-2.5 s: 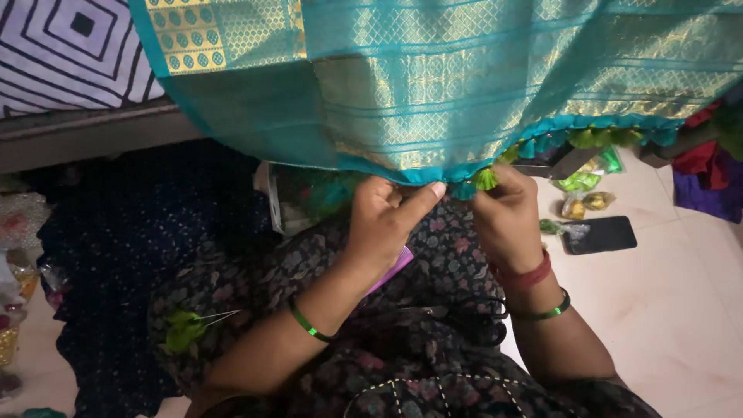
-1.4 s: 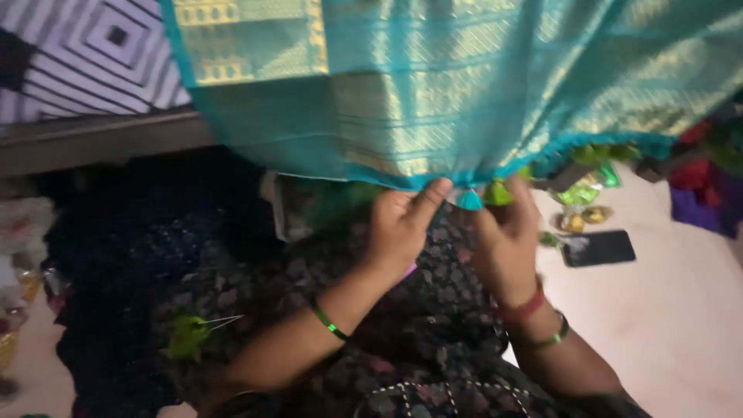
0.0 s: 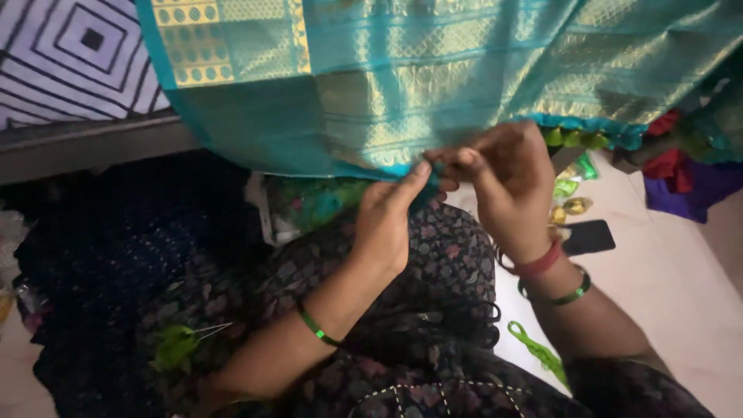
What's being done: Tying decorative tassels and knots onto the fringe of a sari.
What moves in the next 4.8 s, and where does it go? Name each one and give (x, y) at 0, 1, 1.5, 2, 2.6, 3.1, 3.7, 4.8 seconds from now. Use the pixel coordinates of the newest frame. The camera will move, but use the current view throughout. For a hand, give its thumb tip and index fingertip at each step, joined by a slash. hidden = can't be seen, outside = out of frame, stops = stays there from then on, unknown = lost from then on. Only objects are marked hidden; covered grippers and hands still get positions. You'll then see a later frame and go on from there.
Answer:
teal and gold sari: (430, 81) (426, 82) (425, 91) (411, 93) (434, 154) (448, 129) (440, 99) (437, 97)
pink comb: (391, 272) (391, 272) (391, 272) (391, 272) (391, 272) (408, 275) (506, 201) (512, 215)
teal thread bundle: (427, 188) (574, 92) (437, 237) (418, 192) (408, 206) (414, 185) (411, 206) (419, 198)
left hand: (424, 165)/(445, 160) (424, 159)/(439, 165) (432, 177)/(434, 167) (412, 190)/(416, 180) (437, 159)/(435, 142) (446, 149)/(444, 136) (439, 151)/(442, 153) (436, 158)/(437, 154)

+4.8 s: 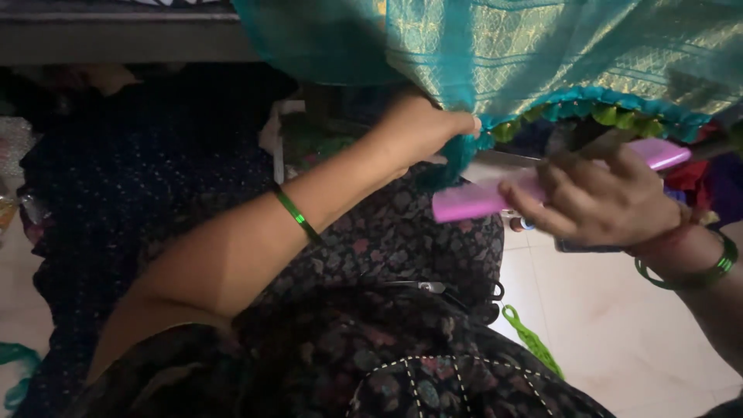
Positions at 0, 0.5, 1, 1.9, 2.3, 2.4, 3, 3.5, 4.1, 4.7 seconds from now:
teal and gold sari: (488, 56) (488, 55) (493, 56) (509, 4) outside outside outside outside (519, 4) (494, 37)
pink comb: (560, 182) (552, 182) (531, 223) (396, 250) stops
teal thread bundle: (450, 163) (445, 162) (446, 182) (456, 178) (464, 175) (473, 185) hidden hidden (452, 179) (475, 145)
left hand: (476, 121)/(476, 119) (477, 126)/(474, 124) (471, 129)/(469, 131) (472, 140)/(467, 135) (487, 133)/(485, 153) (488, 132)/(490, 146) (479, 124)/(460, 145) (474, 123)/(447, 145) (477, 135)/(483, 146) (472, 122)/(480, 135)
right hand: (527, 174)/(510, 154) (514, 182)/(496, 177) (495, 235)/(487, 228) (484, 145)/(472, 143) (485, 164)/(471, 178) (485, 173)/(486, 177) outside outside (493, 192)/(496, 184) outside

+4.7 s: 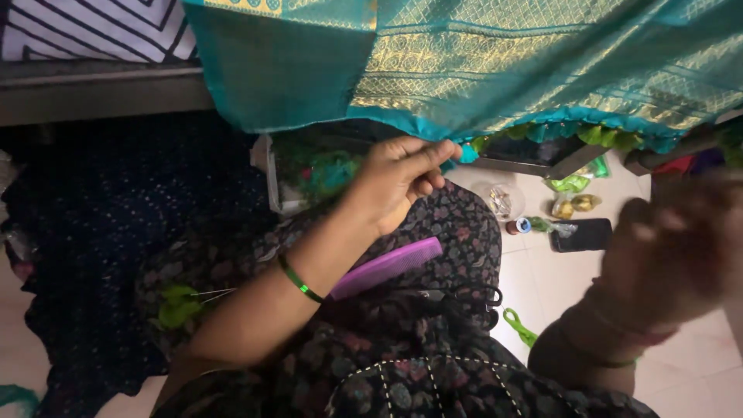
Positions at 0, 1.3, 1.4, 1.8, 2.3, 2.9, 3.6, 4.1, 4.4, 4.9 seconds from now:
teal and gold sari: (459, 64) (453, 74) (453, 73) (463, 69) (459, 71) (479, 30) (465, 50) (470, 66) (476, 46) (469, 52)
teal thread bundle: (447, 168) (438, 182) (437, 182) (414, 195) (415, 206) hidden hidden (410, 186) (402, 164) (404, 163)
needle with thin gold thread: hidden (451, 183) (455, 186) hidden hidden hidden hidden (446, 168) hidden hidden
left hand: (442, 147)/(453, 158) (446, 149)/(457, 155) (449, 149)/(455, 158) (452, 151)/(453, 160) (456, 167)/(457, 167) (429, 152)/(431, 156) (433, 159)/(431, 156) (429, 155)/(429, 153) (427, 155)/(422, 147) (434, 156)/(438, 154)
right hand: (722, 228)/(711, 225) (462, 204)/(464, 191) (476, 196)/(477, 186) (548, 223)/(531, 225) (529, 168)/(499, 123) (413, 142)/(393, 113) (449, 133)/(467, 117) (481, 184)/(468, 178) (433, 127)/(416, 115) (452, 152)/(457, 141)

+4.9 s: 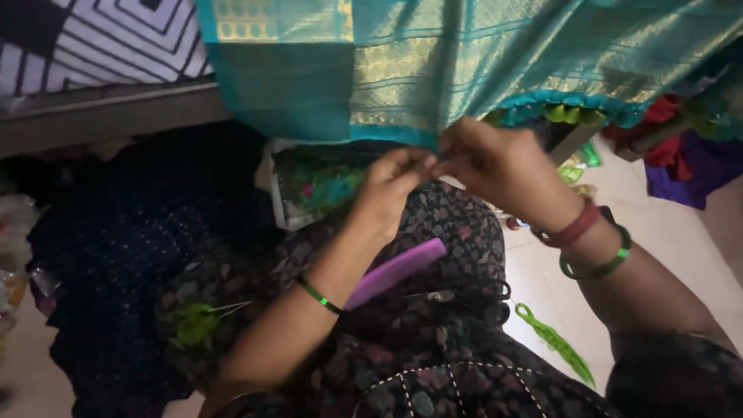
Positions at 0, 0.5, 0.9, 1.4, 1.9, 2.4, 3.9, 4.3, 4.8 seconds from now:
teal and gold sari: (453, 64) (448, 60) (451, 66) (436, 74) (437, 75) (427, 79) (429, 78) (429, 79) (438, 74)
teal thread bundle: (400, 174) (402, 173) (410, 170) (431, 179) (429, 183) (434, 192) (437, 194) (429, 191) (442, 184)
left hand: (429, 164)/(432, 162) (426, 161)/(423, 158) (431, 167)/(426, 156) (433, 172)/(424, 165) (421, 165)/(414, 157) (439, 173)/(436, 167) (434, 177)/(430, 175) (439, 184)/(438, 179) (426, 161)/(449, 140)
right hand: (445, 160)/(449, 149) (445, 151)/(427, 144) (452, 137)/(447, 130) (449, 158)/(446, 161) (445, 158)/(445, 160) (449, 164)/(453, 156) (459, 165)/(460, 160) stops

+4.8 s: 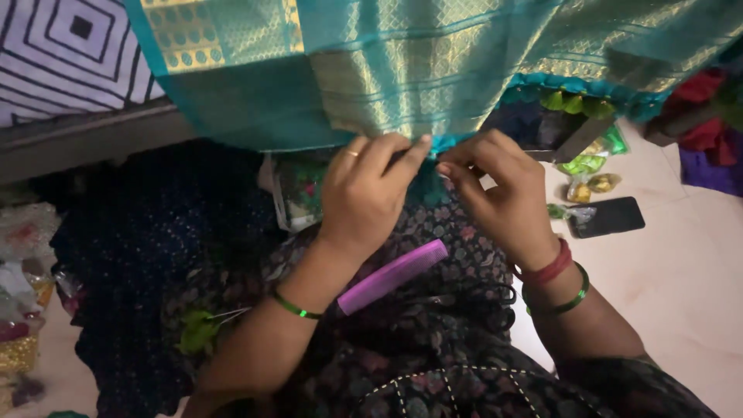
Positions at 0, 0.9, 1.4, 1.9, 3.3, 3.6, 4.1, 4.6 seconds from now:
teal and gold sari: (418, 70) (413, 72) (409, 71) (411, 68) (416, 75) (401, 75) stops
black-handled scissors: (457, 302) (457, 302) (457, 302) (457, 302) (457, 302) (457, 302) (454, 305) (494, 268)
needle with thin gold thread: hidden (429, 157) hidden hidden hidden (425, 175) (415, 147) (406, 119)
left hand: (410, 162)/(430, 139) (412, 161)/(407, 160) (428, 161)/(432, 154) (416, 159)/(409, 159) (406, 148)/(403, 150) (414, 174)/(410, 172) (404, 128)/(402, 128) (406, 130)/(404, 125)
right hand: (445, 168)/(447, 160) (466, 161)/(453, 153) (461, 167)/(449, 160) (426, 161)/(431, 121) (452, 152)/(465, 151) (435, 182)/(440, 178) (493, 328)/(473, 302) (523, 315)/(517, 298)

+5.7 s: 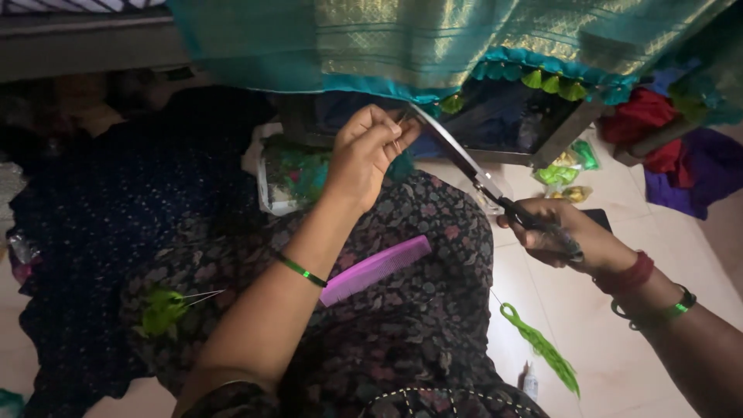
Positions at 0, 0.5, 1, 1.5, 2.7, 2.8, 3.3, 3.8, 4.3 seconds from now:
teal and gold sari: (430, 44) (430, 42) (442, 43) (442, 43) (442, 43) (442, 43) (466, 72) (453, 72) (441, 82)
black-handled scissors: (493, 192) (535, 184) (525, 151) (493, 137) (434, 306) stops
teal thread bundle: (402, 163) (393, 146) (408, 159) (414, 160) (359, 250) (356, 245) (396, 220) (445, 190) hidden
left hand: (393, 125)/(388, 128) (413, 97)/(420, 89) (420, 123)/(429, 127) (423, 129)/(433, 133) (332, 261)/(343, 265) (325, 246)/(336, 249) (448, 141)/(460, 136) (423, 138)/(442, 153) (430, 178)/(432, 178)
right hand: (523, 242)/(510, 236) (555, 233)/(555, 217) (563, 203)/(571, 169) (511, 193)/(531, 150) (394, 232)/(379, 227) (396, 226)/(386, 223) (480, 152)/(485, 148) (455, 167)/(458, 170) (458, 178)/(451, 171)

